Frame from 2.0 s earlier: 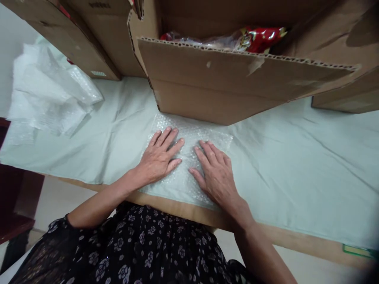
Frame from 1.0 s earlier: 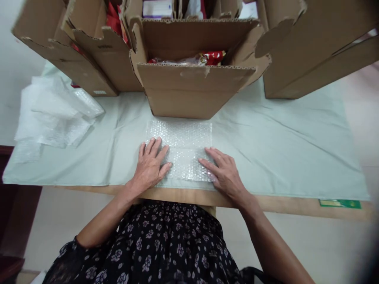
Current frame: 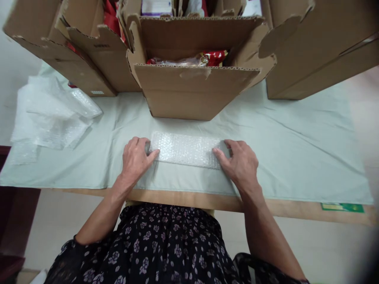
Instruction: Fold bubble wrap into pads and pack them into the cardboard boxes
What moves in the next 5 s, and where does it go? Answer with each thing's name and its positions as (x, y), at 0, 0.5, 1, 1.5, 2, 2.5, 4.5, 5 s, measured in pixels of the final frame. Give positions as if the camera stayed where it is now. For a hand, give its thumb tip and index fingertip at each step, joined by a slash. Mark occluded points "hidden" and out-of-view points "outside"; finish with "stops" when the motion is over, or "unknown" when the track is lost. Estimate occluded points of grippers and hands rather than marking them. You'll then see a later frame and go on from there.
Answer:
bubble wrap sheet: (185, 150) (182, 161) (180, 166) (178, 155) (177, 152) (174, 156) (261, 47) (217, 89)
left hand: (155, 149)/(150, 144) (158, 133)/(163, 130) (175, 203)/(179, 175) (169, 166)/(171, 152) (162, 168)/(164, 151) (167, 172)/(173, 168) (163, 100)/(177, 97) (163, 97)/(176, 91)
right hand: (213, 147)/(220, 143) (198, 183)/(209, 159) (189, 194)/(183, 190) (192, 178)/(188, 165) (182, 173)/(177, 165) (184, 170)/(180, 167) (276, 31)/(264, 40) (216, 79)/(228, 83)

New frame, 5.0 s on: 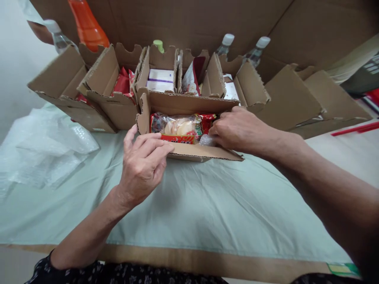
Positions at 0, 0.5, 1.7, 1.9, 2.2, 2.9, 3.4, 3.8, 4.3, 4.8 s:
cardboard box with red snack bag: (187, 130) (188, 130) (277, 196) (285, 194) (292, 187) (287, 171) (286, 168) (294, 164) (291, 160) (269, 108)
left hand: (162, 151)/(174, 148) (161, 149)/(153, 130) (218, 175)/(222, 148) (225, 173)/(226, 154) (233, 192)/(240, 168) (233, 200)/(245, 172) (238, 201)/(248, 174) (239, 203)/(257, 183) (234, 208)/(256, 182) (229, 200)/(246, 177)
right hand: (207, 132)/(217, 137) (216, 155)/(217, 146) (252, 247)/(271, 243) (260, 237)/(286, 231) (258, 214)/(265, 217) (267, 205)/(272, 204) (282, 208)/(277, 202) unknown

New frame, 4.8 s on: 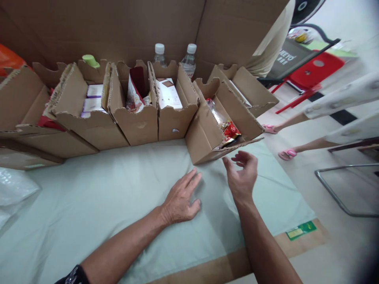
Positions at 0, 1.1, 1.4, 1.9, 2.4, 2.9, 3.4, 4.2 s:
cardboard box with white carton: (173, 100) (172, 101) (192, 147) (207, 187) (136, 150) (128, 152) stops
bubble wrap sheet: hidden hidden hidden hidden hidden outside (36, 220) (135, 210)
left hand: (195, 201)/(203, 175) (195, 196)/(203, 187) (168, 188)/(158, 170) (162, 203)/(150, 177) (109, 181)/(92, 160) outside outside/(15, 230) (85, 226)/(73, 208)
right hand: (223, 159)/(234, 155) (181, 119)/(177, 113) (222, 187)/(214, 181) (223, 216)/(227, 201) (168, 178)/(171, 167) (169, 182)/(174, 176) (161, 196)/(163, 184) (161, 194)/(160, 186)

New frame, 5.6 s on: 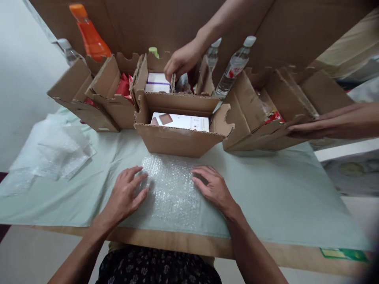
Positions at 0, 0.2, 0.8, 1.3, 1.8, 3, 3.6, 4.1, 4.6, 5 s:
bubble wrap sheet: (171, 191) (172, 198) (172, 198) (172, 198) (172, 198) (172, 198) (172, 198) (172, 198) (175, 201) (177, 205)
left hand: (146, 187)/(148, 177) (151, 190)/(155, 178) (151, 191)/(156, 180) (152, 193)/(156, 181) (152, 195)/(157, 183) (152, 207)/(157, 195) (152, 206)/(157, 195) (151, 206)/(155, 195) (147, 213)/(152, 202) (150, 219)/(156, 207)
right hand: (192, 177)/(187, 174) (186, 181)/(182, 174) (186, 182)/(181, 175) (188, 183)/(182, 176) (188, 185)/(182, 177) (193, 202)/(189, 193) (194, 202)/(189, 193) (193, 201)/(189, 193) (194, 206)/(189, 196) (198, 221)/(194, 208)

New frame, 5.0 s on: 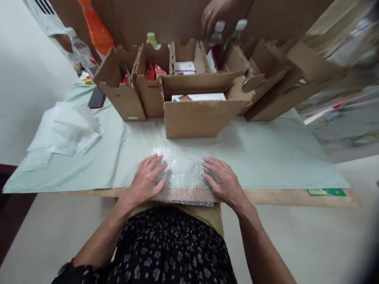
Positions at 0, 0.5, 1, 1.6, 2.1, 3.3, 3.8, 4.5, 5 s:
bubble wrap sheet: (184, 175) (179, 177) (181, 173) (177, 170) (181, 172) (178, 173) (174, 178) (173, 173) (172, 169)
left hand: (163, 178)/(167, 168) (164, 210)/(166, 183) (155, 180)/(158, 181) (152, 171)/(154, 169) (152, 169)/(152, 162) (154, 175)/(163, 173) (158, 157)/(168, 158) (163, 191)/(167, 191) (162, 186)/(165, 176)
right hand: (205, 175)/(200, 167) (205, 197)/(199, 191) (206, 194)/(207, 180) (204, 176)/(213, 161) (204, 174)/(210, 162) (198, 191)/(194, 190) (180, 212)/(173, 200) (180, 195)/(175, 194) (175, 198)/(170, 191)

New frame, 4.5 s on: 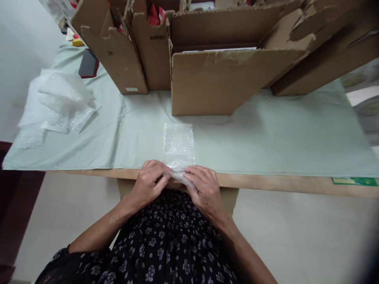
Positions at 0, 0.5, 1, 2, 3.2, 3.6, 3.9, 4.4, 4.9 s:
bubble wrap sheet: (179, 154) (178, 150) (180, 150) (182, 153) (178, 149) (186, 158) (203, 164) outside (293, 38)
left hand: (169, 173)/(173, 173) (167, 167)/(171, 157) (167, 176)/(174, 171) (170, 172)/(175, 170) (171, 152)/(168, 140) (184, 161)/(184, 151) (190, 167)/(201, 160) (191, 77)/(204, 43) (194, 78)/(208, 67)
right hand: (187, 178)/(182, 176) (182, 180)/(177, 173) (185, 171)/(181, 173) (188, 174)/(184, 170) (188, 157)/(184, 149) (192, 167)/(187, 163) (207, 167)/(200, 154) outside (314, 22)/(310, 33)

